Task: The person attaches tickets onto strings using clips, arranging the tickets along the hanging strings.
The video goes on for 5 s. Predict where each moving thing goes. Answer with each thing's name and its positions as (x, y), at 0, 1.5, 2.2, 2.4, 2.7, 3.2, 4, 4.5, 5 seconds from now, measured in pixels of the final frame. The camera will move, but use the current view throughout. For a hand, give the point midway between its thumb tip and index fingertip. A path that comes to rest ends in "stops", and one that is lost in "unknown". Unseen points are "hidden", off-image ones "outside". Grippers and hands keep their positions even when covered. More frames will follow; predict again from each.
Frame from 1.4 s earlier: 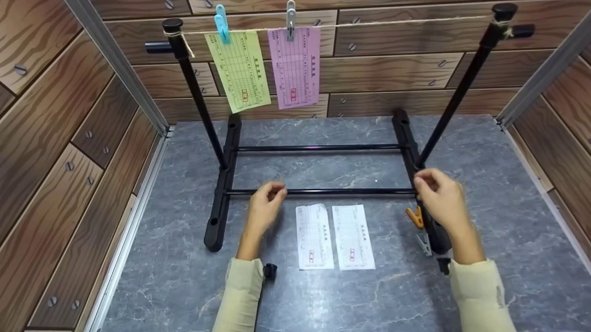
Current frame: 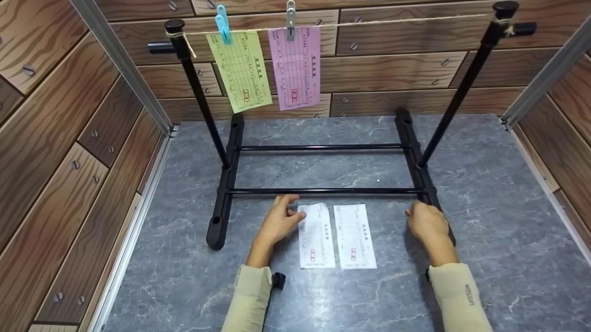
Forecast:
white paper ticket: (316, 236) (303, 236) (295, 234) (294, 235) (296, 235) (301, 228) (317, 198) (331, 181) (338, 167)
orange clothespin: hidden (391, 187) (398, 184) (401, 183) (404, 182) (411, 182) (419, 181) (431, 183) (435, 180)
left hand: (310, 209) (304, 224) (302, 229) (302, 228) (299, 226) (305, 220) (322, 191) (334, 173) (340, 162)
right hand: (414, 219) (400, 190) (407, 188) (410, 188) (413, 187) (419, 182) (423, 182) (436, 179) (440, 178)

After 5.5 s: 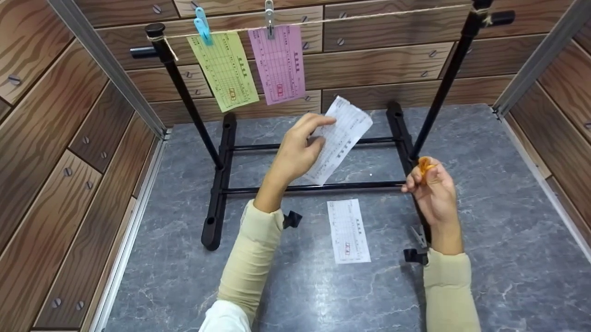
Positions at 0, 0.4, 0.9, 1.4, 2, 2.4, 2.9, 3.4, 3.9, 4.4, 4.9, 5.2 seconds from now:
white paper ticket: (337, 140) (344, 118) (344, 89) (345, 63) stops
orange clothespin: (425, 169) (426, 168) (429, 169) (424, 170) (428, 148) (416, 96) (398, 28) outside (346, 6) (345, 8) (341, 14) (340, 13)
left hand: (335, 136) (342, 114) (339, 91) (339, 72) stops
right hand: (432, 170) (432, 170) (436, 169) (432, 170) (432, 148) (421, 102) (400, 39) (369, 1) (352, 3) (351, 2) (349, 12) (349, 13)

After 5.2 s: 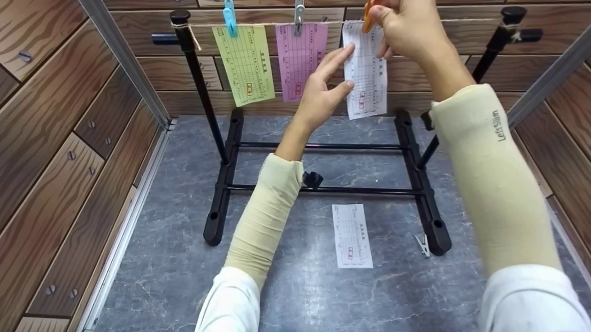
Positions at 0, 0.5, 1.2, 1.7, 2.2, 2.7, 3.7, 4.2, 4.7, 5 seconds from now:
white paper ticket: (366, 69) (363, 71) (357, 60) stops
left hand: (361, 72) (359, 75) (348, 102) (337, 121) (321, 139) (316, 164) (327, 197) (338, 209) (342, 215) (342, 218)
right hand: (378, 16) (374, 13) (397, 1) (414, 12) (447, 39) (438, 116) (424, 207) (417, 225) (407, 232) (405, 227)

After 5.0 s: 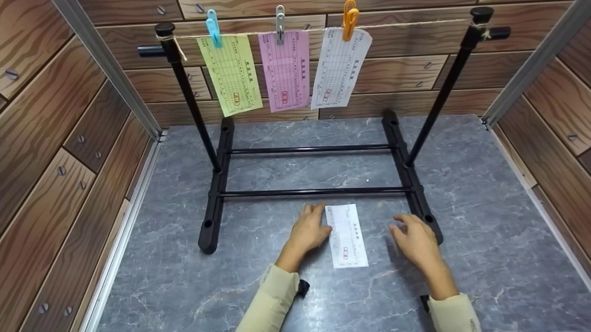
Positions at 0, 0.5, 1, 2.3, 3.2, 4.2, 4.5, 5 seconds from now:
white paper ticket: (346, 236) (345, 236) (344, 235) (348, 222) (358, 176) (386, 120) (396, 100) (404, 72)
left hand: (336, 219) (344, 230) (346, 231) (346, 221) (358, 175) (377, 120) (386, 103) (396, 83)
right hand: (398, 224) (401, 232) (399, 220) (417, 207) stops

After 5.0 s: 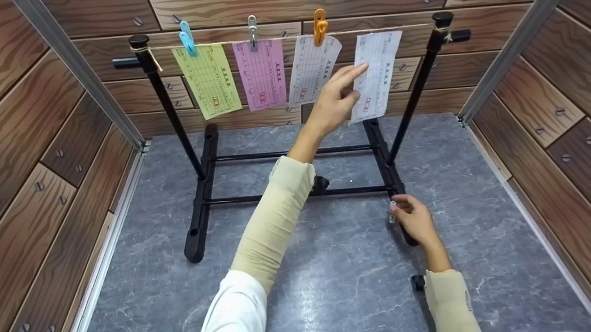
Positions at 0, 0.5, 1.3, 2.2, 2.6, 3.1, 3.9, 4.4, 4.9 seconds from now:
gray clothespin: (392, 212) (393, 210) (423, 154) (425, 72) (412, 44) (391, 16) (384, 23) (381, 26) hidden
right hand: (397, 207) (397, 204) (428, 155) (438, 75) (423, 39) (403, 8) (391, 15) (387, 18) unknown

